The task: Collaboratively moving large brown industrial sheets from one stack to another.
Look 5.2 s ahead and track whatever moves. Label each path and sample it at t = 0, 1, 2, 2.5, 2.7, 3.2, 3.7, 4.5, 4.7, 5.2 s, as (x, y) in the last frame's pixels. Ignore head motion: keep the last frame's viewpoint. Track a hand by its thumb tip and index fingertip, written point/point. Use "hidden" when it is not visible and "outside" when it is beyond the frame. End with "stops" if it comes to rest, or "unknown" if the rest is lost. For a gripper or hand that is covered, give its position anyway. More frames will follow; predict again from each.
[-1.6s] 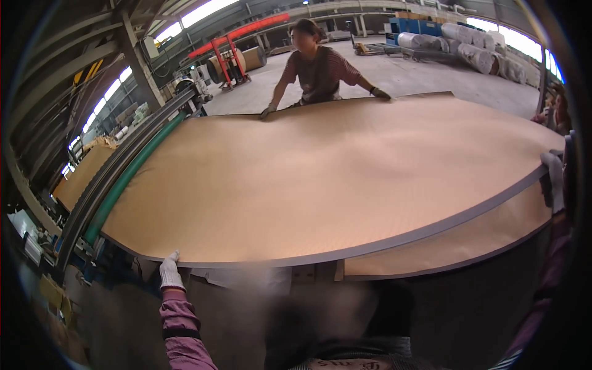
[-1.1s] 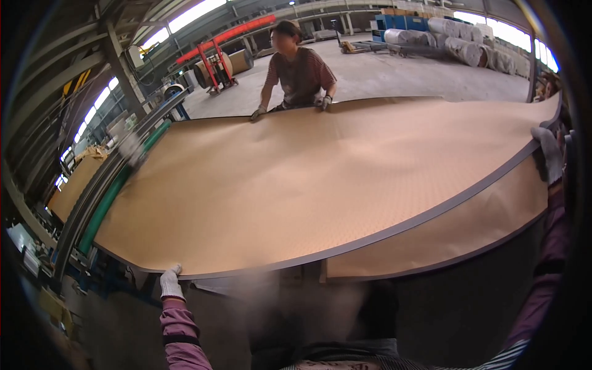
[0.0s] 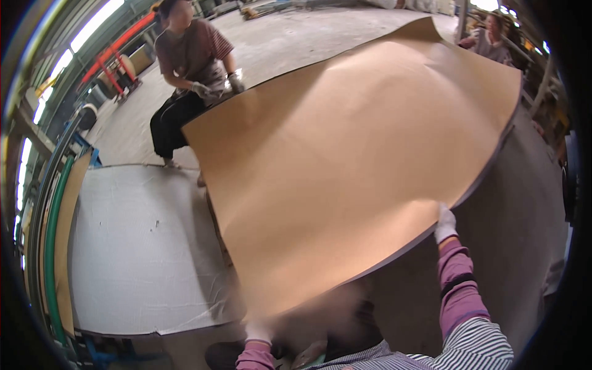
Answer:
large brown sheet with gray edge: (356, 157) (341, 163) (343, 158) (478, 249) stops
large brown sheet with gray edge: (65, 236) (65, 236) (106, 245) (109, 243) (169, 221) (154, 241) (152, 224) (167, 214) (171, 196) (213, 190)
left hand: (253, 314)/(255, 312) (236, 299)/(237, 306) (165, 329)/(170, 327) (165, 331)/(177, 336) (218, 329)/(229, 330) (277, 330)/(299, 335) (252, 327)/(261, 313) (131, 334)/(137, 325) (121, 321)/(127, 319) (152, 326)/(155, 324)
right hand: (438, 204)/(431, 205) (386, 234)/(388, 240) (346, 282)/(347, 278) (269, 366)/(254, 337) unknown

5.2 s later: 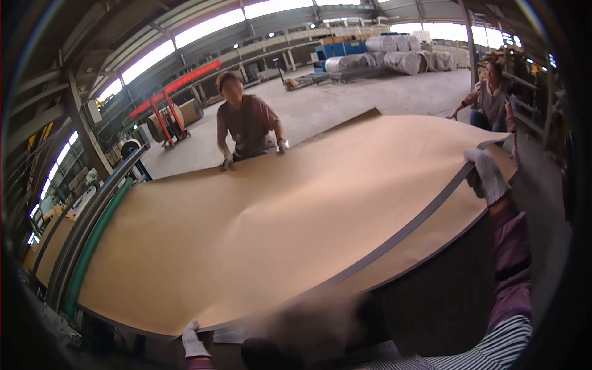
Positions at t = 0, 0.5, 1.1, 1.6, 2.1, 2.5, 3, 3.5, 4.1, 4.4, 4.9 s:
large brown sheet with gray edge: (287, 217) (362, 212) (400, 196) (373, 203) (379, 205) (357, 214) (363, 223) (340, 224) (422, 203) stops
large brown sheet with gray edge: hidden hidden hidden (182, 236) (182, 236) (182, 236) (182, 236) (182, 236) (175, 255) (210, 236) (240, 237)
left hand: (195, 318)/(198, 318) (192, 320)/(196, 319) (233, 310)/(236, 307) (281, 306)/(290, 305) (336, 308)/(339, 310) (324, 292)/(325, 297) (286, 315)/(285, 317) (184, 345)/(195, 330) (190, 295)/(200, 297) (250, 313)/(258, 315) (306, 312)/(318, 313)
right hand: (474, 153)/(474, 165) (472, 106)/(474, 112) (540, 177)/(533, 173) (432, 249)/(430, 251) (445, 260)/(442, 263) (421, 266)/(420, 269) (419, 267)/(420, 271) (409, 258)/(410, 265) (329, 312)/(326, 314) (330, 338)/(323, 331) (324, 305)/(319, 311)

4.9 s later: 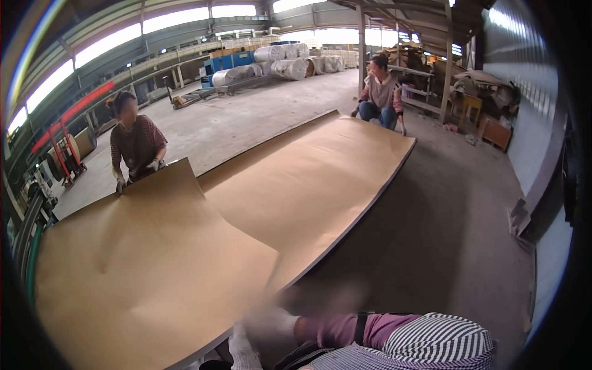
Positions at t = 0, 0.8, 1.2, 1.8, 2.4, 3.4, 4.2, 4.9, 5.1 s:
large brown sheet with gray edge: (143, 268) (141, 285) (118, 287) (187, 225) (224, 201) (258, 215) (261, 228) (266, 218) (256, 221)
left hand: (233, 324)/(245, 321) (249, 308)/(265, 305) (160, 350)/(162, 343) (106, 353)/(109, 350) (120, 364)/(128, 362) (248, 295)/(254, 295) (226, 330)/(226, 331) (247, 310)/(252, 313) (233, 322)/(237, 324)
right hand: (246, 312)/(245, 319) (282, 280)/(277, 296) (295, 241)/(290, 237) (323, 143)/(328, 159) (346, 135)/(350, 146) (307, 254)/(301, 256) (326, 264)/(330, 262) (339, 243)/(339, 247) (328, 247)/(333, 249)

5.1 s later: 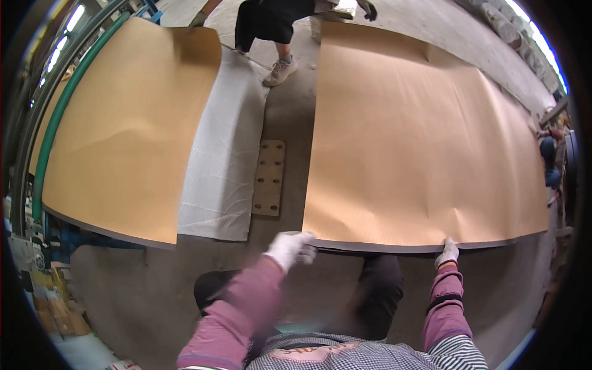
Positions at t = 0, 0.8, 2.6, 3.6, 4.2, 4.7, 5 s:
large brown sheet with gray edge: (430, 143) (402, 153) hidden hidden hidden hidden hidden
large brown sheet with gray edge: (125, 129) (145, 152) (334, 237) (446, 128) (410, 165) (375, 139) (457, 154)
left hand: (311, 235)/(312, 238) (171, 225)/(181, 222) (237, 313)/(268, 286) (321, 278)/(324, 260) (156, 229)/(166, 218) (151, 203)/(158, 202) (274, 226)/(279, 226)
right hand: (447, 236)/(445, 238) (427, 244)/(425, 249) (554, 228)/(552, 233) (554, 251)/(553, 251) (446, 242)/(443, 241) (511, 226)/(510, 223) (515, 271)/(513, 260)

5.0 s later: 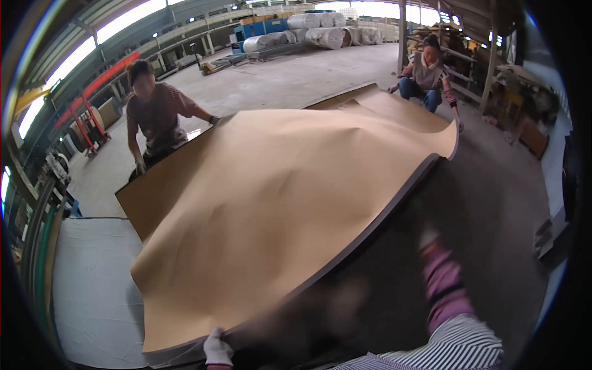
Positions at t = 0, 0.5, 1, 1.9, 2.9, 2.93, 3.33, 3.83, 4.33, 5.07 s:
large brown sheet with gray edge: (278, 203) (282, 195) (286, 209) (262, 221) (349, 180) stops
large brown sheet with gray edge: hidden (65, 267) (65, 267) (97, 319) (98, 288) (102, 283) (140, 268) (148, 271) (140, 278) (139, 270)
left hand: (213, 326)/(218, 324) (244, 310)/(246, 308) (270, 306)/(271, 306) outside (180, 343)/(187, 348) (187, 343)/(195, 348) (228, 331)/(240, 327) (210, 341)/(220, 343) (201, 340)/(211, 330) (121, 355)/(125, 353)
right hand: (424, 201)/(416, 198) (369, 236)/(365, 239) (380, 228)/(379, 233) (361, 241)/(365, 248) (284, 344)/(281, 336) (281, 346)/(278, 336) (235, 328)/(234, 324) (283, 308)/(284, 310) (292, 285)/(291, 291) (333, 213)/(339, 227)

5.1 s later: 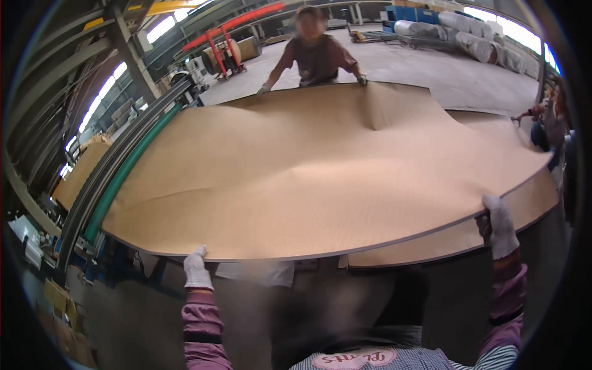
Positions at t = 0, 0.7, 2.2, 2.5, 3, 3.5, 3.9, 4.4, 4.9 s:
large brown sheet with gray edge: (310, 171) (342, 164) (431, 171) (429, 183) (434, 183) (428, 183) (411, 179) (419, 175) (464, 183)
large brown sheet with gray edge: hidden hidden (178, 160) (178, 160) (178, 160) (178, 160) (192, 197) (209, 175) (248, 177)
left hand: (204, 244)/(208, 244) (234, 251)/(234, 249) (341, 250)/(351, 249) (313, 282)/(311, 276) (358, 269)/(359, 272) (291, 256)/(292, 260) (230, 276)/(233, 278) (250, 243)/(252, 250) (313, 254)/(315, 256)
right hand: (486, 195)/(486, 207) (546, 171)/(544, 161) (466, 236)/(463, 239) (488, 245)/(480, 246) (456, 252)/(455, 254) (459, 259)/(459, 264) (446, 259)/(447, 262) (399, 254)/(397, 251) (354, 283)/(347, 274)

